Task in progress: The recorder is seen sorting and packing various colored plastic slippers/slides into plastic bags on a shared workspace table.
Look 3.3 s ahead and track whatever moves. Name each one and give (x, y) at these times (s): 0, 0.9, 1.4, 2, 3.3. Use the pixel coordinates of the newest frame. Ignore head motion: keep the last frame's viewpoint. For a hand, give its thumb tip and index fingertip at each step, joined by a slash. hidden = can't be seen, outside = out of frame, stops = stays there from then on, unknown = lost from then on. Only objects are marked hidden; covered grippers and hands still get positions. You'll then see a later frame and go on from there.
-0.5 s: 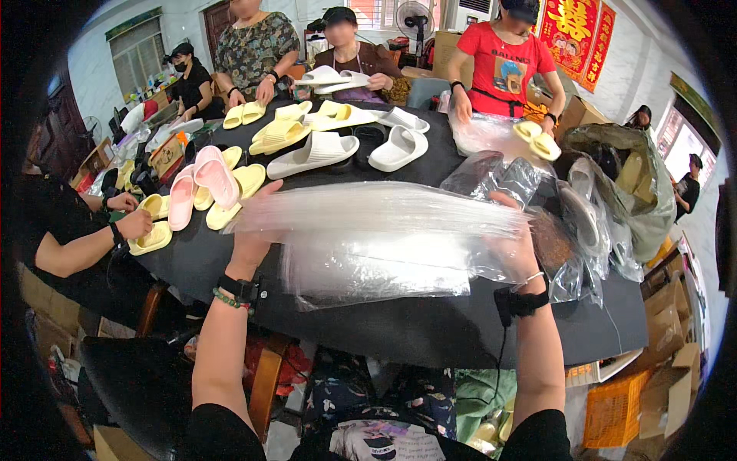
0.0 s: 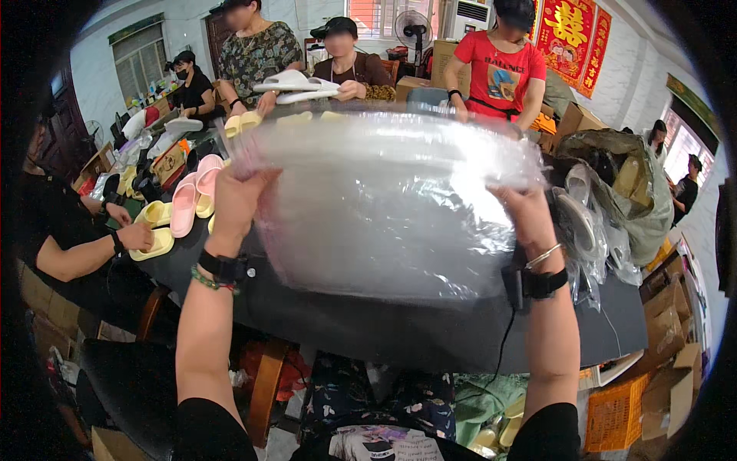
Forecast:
stack of clear plastic bags: (382, 207) (370, 257) (378, 286) stops
left hand: (274, 167)/(273, 161) (279, 206)/(275, 192) (272, 210)/(267, 197) (362, 358)/(373, 300) (353, 348)/(375, 317)
right hand: (490, 187)/(490, 174) (467, 223)/(467, 211) (476, 244)/(473, 228) (422, 219)/(427, 201) (401, 307)/(396, 273)

